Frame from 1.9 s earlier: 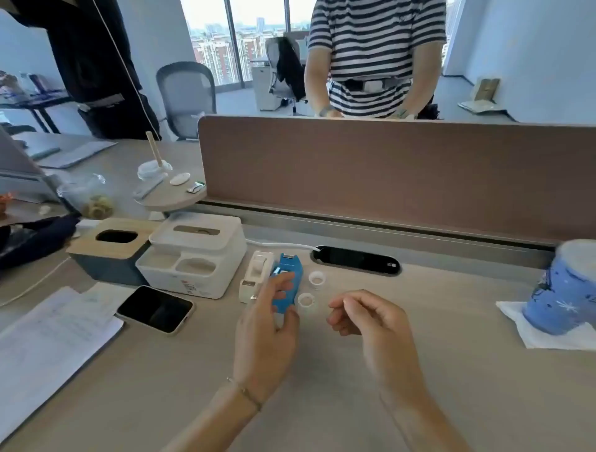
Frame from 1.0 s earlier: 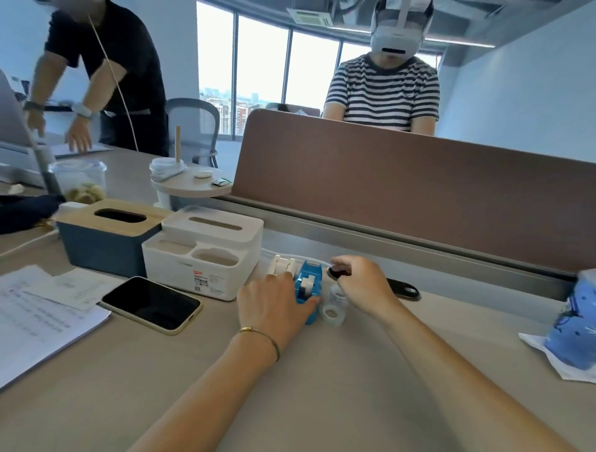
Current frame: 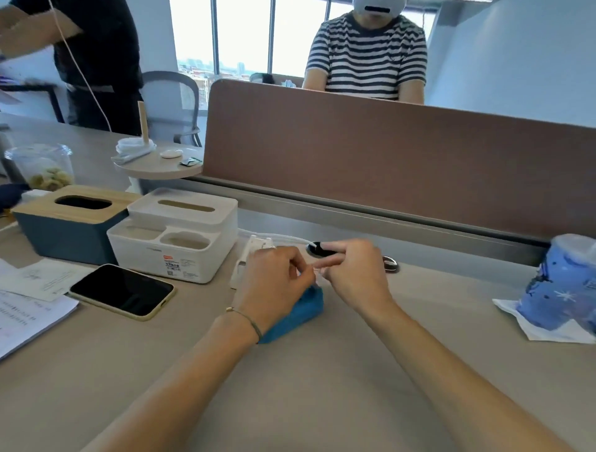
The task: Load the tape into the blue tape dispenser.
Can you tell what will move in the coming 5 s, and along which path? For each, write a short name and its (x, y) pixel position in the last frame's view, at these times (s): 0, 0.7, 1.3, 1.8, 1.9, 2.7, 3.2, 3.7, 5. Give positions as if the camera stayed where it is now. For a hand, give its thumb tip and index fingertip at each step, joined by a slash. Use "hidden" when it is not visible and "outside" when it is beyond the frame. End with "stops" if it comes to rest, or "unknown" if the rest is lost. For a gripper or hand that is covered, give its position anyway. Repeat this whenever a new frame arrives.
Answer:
blue tape dispenser: (296, 309) (285, 314) (322, 315) (405, 374) (405, 379) stops
white empty tape core ring: hidden hidden (309, 305) (395, 356) (396, 360) (396, 361) (398, 337) (359, 296) (374, 337)
small white plastic spindle: hidden hidden hidden (395, 361) (397, 366) (397, 367) (399, 340) (358, 296) (357, 290)
left hand: (308, 260)/(302, 269) (285, 298)/(265, 277) (322, 335)/(315, 290) (400, 395)/(399, 345) (401, 398)/(401, 350) (390, 395)/(389, 351) (392, 346)/(394, 323) (339, 286)/(359, 287) (313, 307)/(308, 283)
right hand: (332, 269)/(321, 245) (315, 318)/(298, 275) (343, 335)/(340, 284) (428, 404)/(433, 353) (429, 412)/(433, 361) (399, 366)/(403, 362) (403, 338)/(405, 330) (356, 295)/(359, 289) (353, 289)/(356, 281)

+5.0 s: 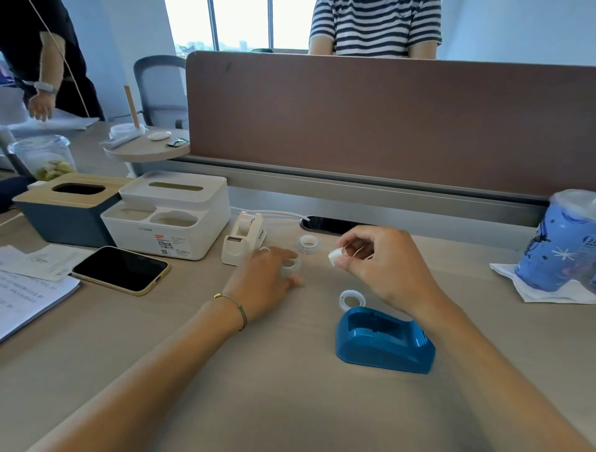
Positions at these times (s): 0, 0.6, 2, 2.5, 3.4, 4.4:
yellowish clear tape roll: (291, 266) (316, 243) (337, 252) (332, 260) (329, 244) (330, 242)
small white plastic spindle: (337, 256) (329, 250) (339, 252) (335, 258) (330, 248) (330, 240)
left hand: (299, 276)/(296, 254) (300, 235)/(312, 242) (330, 244)/(335, 246) (329, 255)/(329, 252) (330, 249)/(329, 230) (327, 240)/(336, 257)
right hand: (332, 255)/(336, 247) (329, 254)/(330, 238) (332, 255)/(328, 238) (326, 266)/(328, 245) (352, 217)/(353, 258) (364, 253)/(346, 224)

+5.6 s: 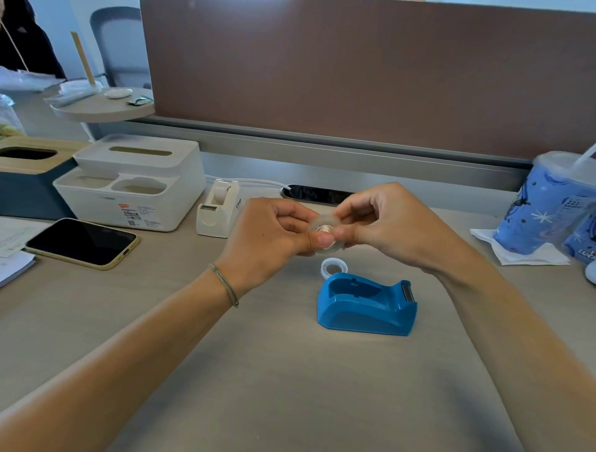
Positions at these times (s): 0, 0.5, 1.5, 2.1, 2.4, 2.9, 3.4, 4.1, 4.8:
blue tape dispenser: (366, 306) (366, 306) (366, 306) (366, 306) (366, 306) (365, 310) (367, 309) (368, 309) (446, 230)
yellowish clear tape roll: (326, 233) (369, 241) (365, 244) (356, 288) (357, 289) (360, 289) (361, 291) (358, 288) (435, 211)
small white plastic spindle: (324, 231) (370, 241) (366, 245) (357, 292) (355, 292) (357, 292) (359, 293) (357, 293) (434, 215)
left hand: (332, 239)/(324, 222) (383, 243)/(368, 229) (371, 250)/(361, 223) (360, 287)/(358, 277) (358, 275)/(353, 275) (375, 276)/(362, 281) (384, 273)/(371, 282) (361, 315)/(356, 275) (431, 241)/(428, 216)
right hand: (328, 230)/(325, 224) (372, 242)/(366, 232) (401, 238)/(396, 263) (409, 266)/(413, 295) (408, 273)/(412, 301) (423, 280)/(426, 302) (429, 276)/(419, 291) (399, 292)/(388, 284) (470, 242)/(473, 214)

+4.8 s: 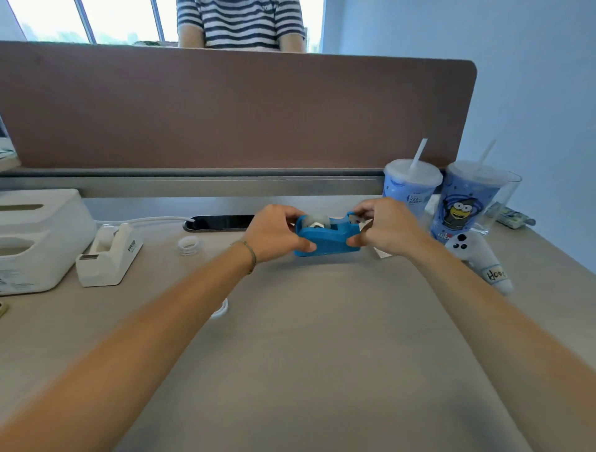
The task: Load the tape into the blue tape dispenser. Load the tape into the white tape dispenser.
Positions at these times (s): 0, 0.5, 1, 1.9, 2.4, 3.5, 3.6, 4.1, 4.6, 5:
white tape dispenser: (109, 255) (109, 255) (109, 255) (121, 260) (228, 300) (285, 348) stops
translucent empty tape core ring: (107, 237) (107, 237) (107, 237) (114, 240) (233, 279) (295, 328) (295, 324) (211, 257) (184, 257) (180, 283)
small white plastic spindle: hidden hidden hidden hidden hidden hidden (302, 324) (223, 252) (218, 253) (218, 260)
left hand: (314, 249)/(312, 228) (317, 244)/(307, 221) (153, 267)/(155, 239) (105, 272)/(77, 276) (200, 321)/(186, 297) (258, 376)/(248, 333) (260, 370)/(257, 326) (213, 254)/(223, 260) (197, 258)/(191, 263) (191, 282)/(189, 283)
right hand: (347, 244)/(348, 219) (345, 237)/(351, 217) (225, 254)/(214, 235) (158, 249)/(148, 227) (240, 320)/(219, 267) (302, 325)/(277, 325) (303, 315)/(280, 314) (225, 246)/(223, 236) (217, 253)/(219, 243) (218, 259)/(216, 250)

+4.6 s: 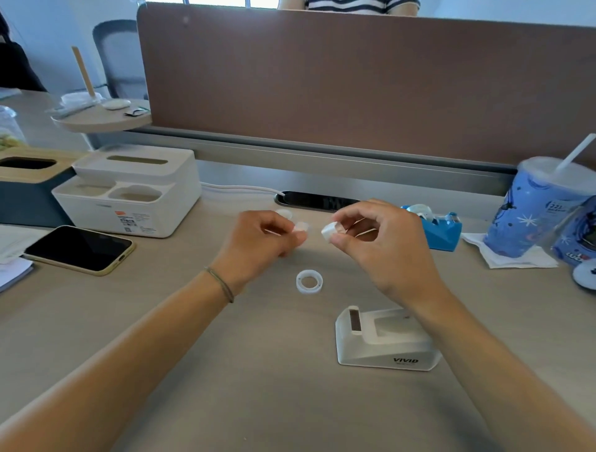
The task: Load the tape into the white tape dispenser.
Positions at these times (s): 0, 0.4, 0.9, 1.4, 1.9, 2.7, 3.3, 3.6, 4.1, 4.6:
clear tape roll with printed core: (284, 214) (284, 214) (299, 211) (320, 207) (332, 228) (346, 222) (356, 211) (359, 205) (342, 221) (383, 248)
translucent empty tape core ring: (299, 229) (285, 253) stops
small white plastic spindle: (332, 231) (328, 238) (331, 234) (332, 219) (339, 228) (349, 229) (358, 217) (363, 201) (343, 230) (386, 252)
left hand: (302, 233)/(296, 236) (288, 254)/(284, 255) (290, 220)/(283, 219) (311, 205)/(325, 216) (325, 215)/(340, 231) (332, 208)/(329, 245) (317, 203)/(321, 228) (324, 191)/(323, 196) (340, 227)/(337, 204) (378, 247)/(368, 242)
right hand: (331, 231)/(333, 221) (330, 237)/(328, 227) (332, 232)/(331, 224) (334, 224)/(335, 207) (327, 233)/(337, 213) (340, 235)/(345, 213) (352, 234)/(359, 203) (370, 202)/(356, 190) (361, 198)/(341, 217) (387, 260)/(384, 232)

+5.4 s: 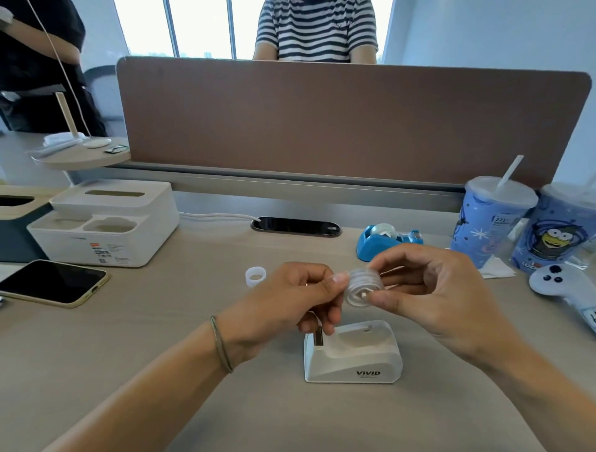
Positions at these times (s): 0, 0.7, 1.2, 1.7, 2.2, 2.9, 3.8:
white tape dispenser: (353, 354) (353, 354) (353, 354) (353, 354) (349, 358) (337, 359) (388, 276)
clear tape roll with printed core: (362, 287) (369, 330) (370, 335) (366, 336) (365, 336) hidden (402, 261)
small white plastic spindle: (363, 294) (372, 337) (370, 343) (368, 345) hidden hidden (403, 267)
left hand: (347, 275)/(341, 304) (344, 306)/(337, 323) (344, 316)/(338, 333) (340, 317)/(338, 333) (318, 316)/(308, 335) (296, 322)/(301, 339) (376, 281)/(363, 256)
right hand: (367, 304)/(368, 273) (372, 337)/(360, 314) (367, 343)/(357, 323) (368, 333)/(360, 317) (344, 342)/(325, 322) (338, 356)/(311, 337) (404, 288)/(410, 250)

